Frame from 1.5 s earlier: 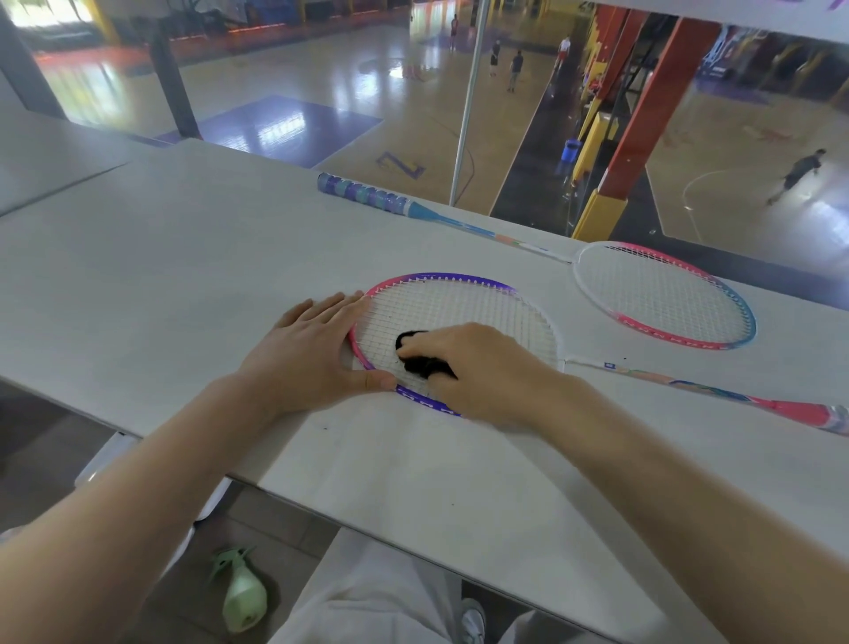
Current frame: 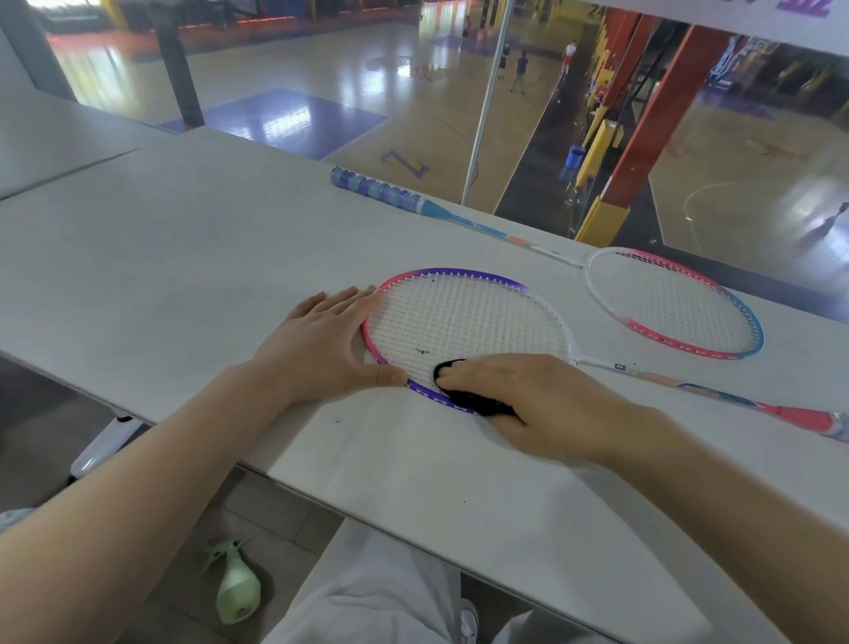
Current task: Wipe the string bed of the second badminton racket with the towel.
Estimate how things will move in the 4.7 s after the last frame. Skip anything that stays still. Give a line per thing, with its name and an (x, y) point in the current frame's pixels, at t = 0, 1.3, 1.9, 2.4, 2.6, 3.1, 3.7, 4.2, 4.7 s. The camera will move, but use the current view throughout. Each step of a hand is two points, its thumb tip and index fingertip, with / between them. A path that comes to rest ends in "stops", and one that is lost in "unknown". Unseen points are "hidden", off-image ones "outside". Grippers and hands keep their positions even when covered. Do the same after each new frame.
black and green towel: (472, 397) (409, 364) (394, 302) (410, 363) (453, 384) (509, 410) (449, 385) (550, 410) (415, 370)
right hand: (491, 401)/(456, 391) (415, 368)/(388, 354) (398, 305)/(388, 284) (414, 370)/(381, 352) (469, 390)/(416, 374) (516, 414)/(473, 383) (446, 389)/(420, 363) (554, 421)/(512, 353) (417, 378)/(394, 351)

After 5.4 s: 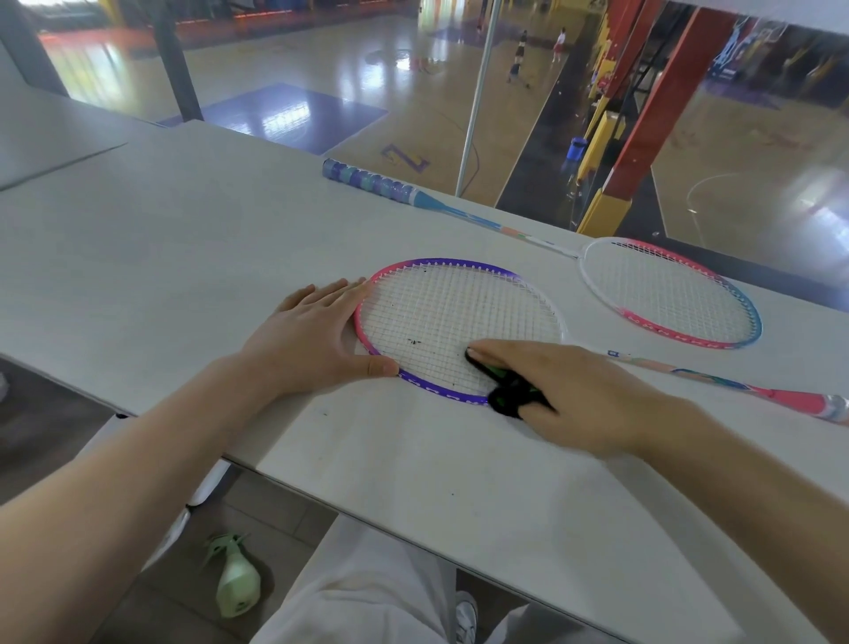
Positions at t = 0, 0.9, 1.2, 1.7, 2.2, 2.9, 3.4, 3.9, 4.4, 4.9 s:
black and green towel: (512, 390) (553, 384) (453, 357) (477, 355) (498, 354) (528, 349) (446, 322) (479, 322) (499, 320) (425, 304)
left hand: (399, 365)/(372, 275) (401, 364)/(373, 275) (400, 365)/(373, 273) (400, 364)/(372, 276) (401, 364)/(373, 275) (401, 364)/(373, 276) (403, 363)/(376, 273) (402, 363)/(373, 275) (402, 361)/(375, 275) (397, 344)/(374, 276)
right hand: (501, 396)/(484, 366) (570, 396)/(523, 351) (447, 357)/(425, 335) (491, 359)/(449, 333) (499, 360)/(474, 341) (531, 357)/(495, 328) (442, 325)/(423, 310) (479, 325)/(451, 303) (495, 325)/(477, 309) (429, 305)/(407, 287)

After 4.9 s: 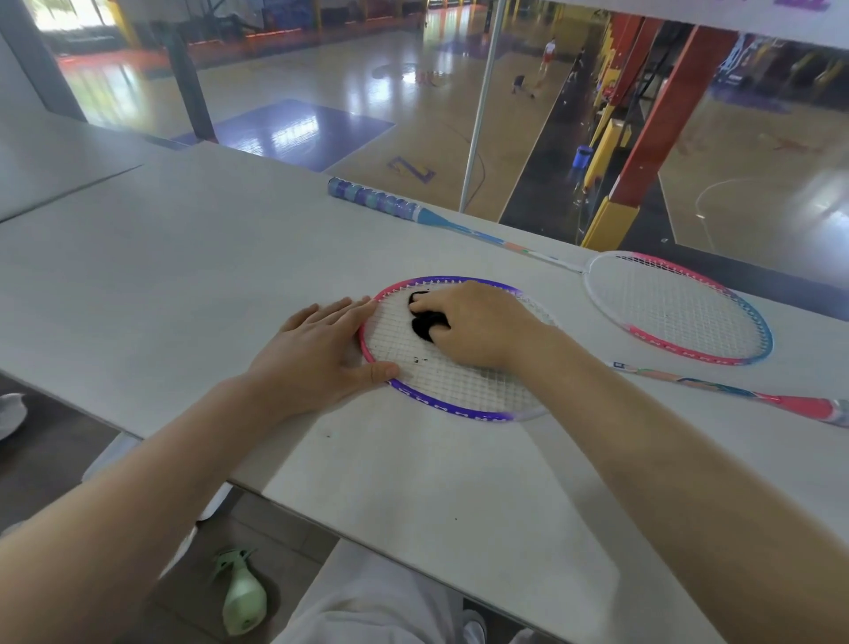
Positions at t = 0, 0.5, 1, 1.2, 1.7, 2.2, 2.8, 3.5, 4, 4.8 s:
pink, purple and white badminton racket: (464, 378) (464, 378) (464, 378) (464, 378) (464, 378) (464, 378) (464, 378) (488, 380) (514, 370) (582, 370)
black and green towel: (428, 323) (495, 324) (410, 309) (474, 310) (475, 316) (442, 301) (573, 371) (595, 375) (620, 377) (670, 451)
left hand: (399, 365)/(378, 296) (404, 372)/(379, 296) (403, 370)/(378, 294) (402, 370)/(378, 297) (404, 371)/(379, 297) (407, 369)/(378, 296) (410, 369)/(377, 298) (399, 345)/(387, 288) (369, 270)/(376, 260) (372, 228)/(391, 257)
right hand: (432, 324)/(410, 306) (492, 326)/(496, 336) (407, 311)/(400, 288) (469, 314)/(465, 296) (482, 313)/(477, 305) (437, 301)/(440, 287) (564, 314)/(557, 309) (586, 335)/(594, 342) (619, 329)/(624, 325) (678, 399)/(661, 380)

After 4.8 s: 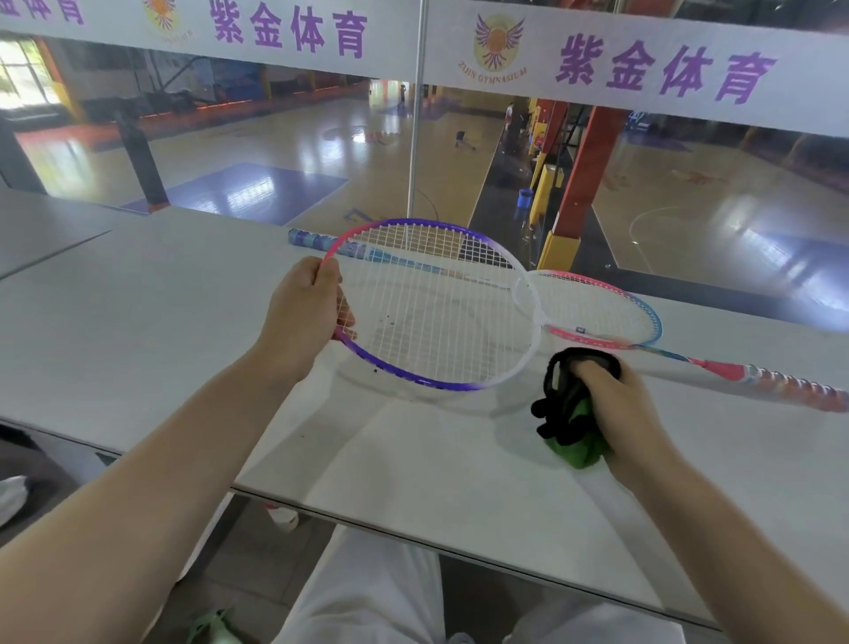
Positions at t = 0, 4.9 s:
pink, purple and white badminton racket: (435, 304) (460, 293)
left hand: (326, 260)/(342, 281) (345, 273)/(358, 298)

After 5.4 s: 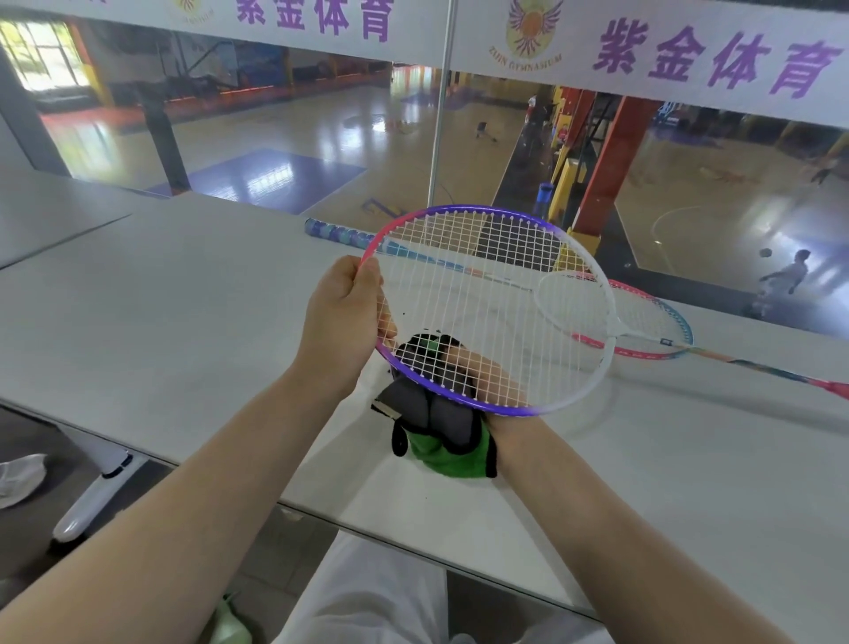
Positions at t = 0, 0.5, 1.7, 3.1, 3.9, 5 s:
pink, purple and white badminton racket: (491, 308) (483, 292) (473, 259) (476, 284) (470, 301) (466, 295)
black and green towel: hidden (439, 405) (477, 372) (489, 374) (478, 371) (472, 397)
left hand: (365, 260)/(380, 287) (356, 242)/(372, 271) (360, 248)/(372, 275) (371, 254)/(382, 282) (380, 277)/(389, 304) (354, 276)/(368, 297)

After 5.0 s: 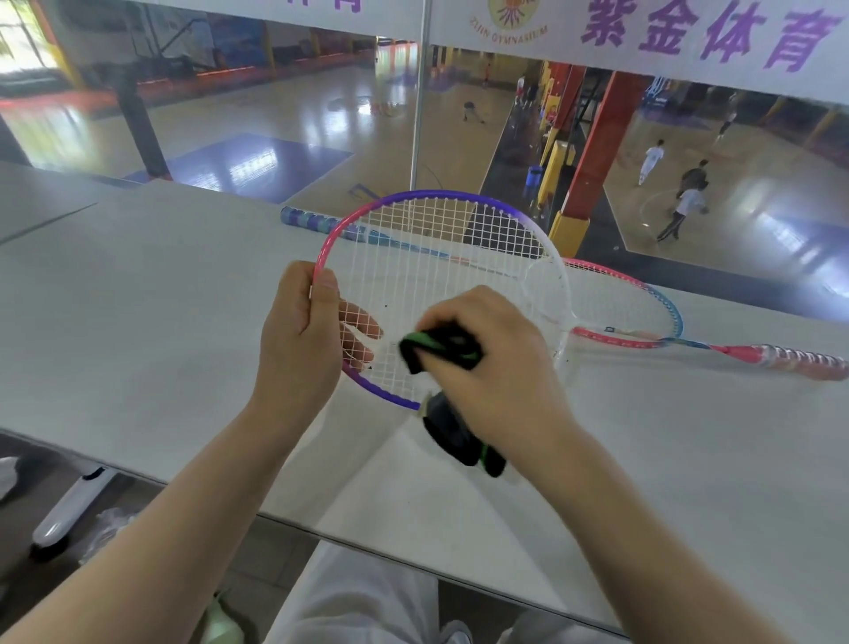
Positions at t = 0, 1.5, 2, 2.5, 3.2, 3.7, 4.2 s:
pink, purple and white badminton racket: (444, 288) (447, 287) (451, 287) (448, 299) (453, 294) (456, 298) (462, 285)
black and green towel: (451, 398) (458, 409) (441, 392) (460, 404) (454, 419) (484, 402) (539, 507)
left hand: (323, 270)/(339, 293) (331, 260)/(347, 282) (334, 255)/(350, 276) (337, 275)/(352, 297) (339, 265)/(355, 288) (343, 271)/(359, 290) (354, 230)/(368, 240)
right hand: (414, 350)/(417, 337) (441, 373)/(422, 345) (426, 364)/(425, 348) (448, 323)/(437, 322) (434, 365)/(420, 354) (484, 331)/(489, 325) (483, 448)/(480, 439)

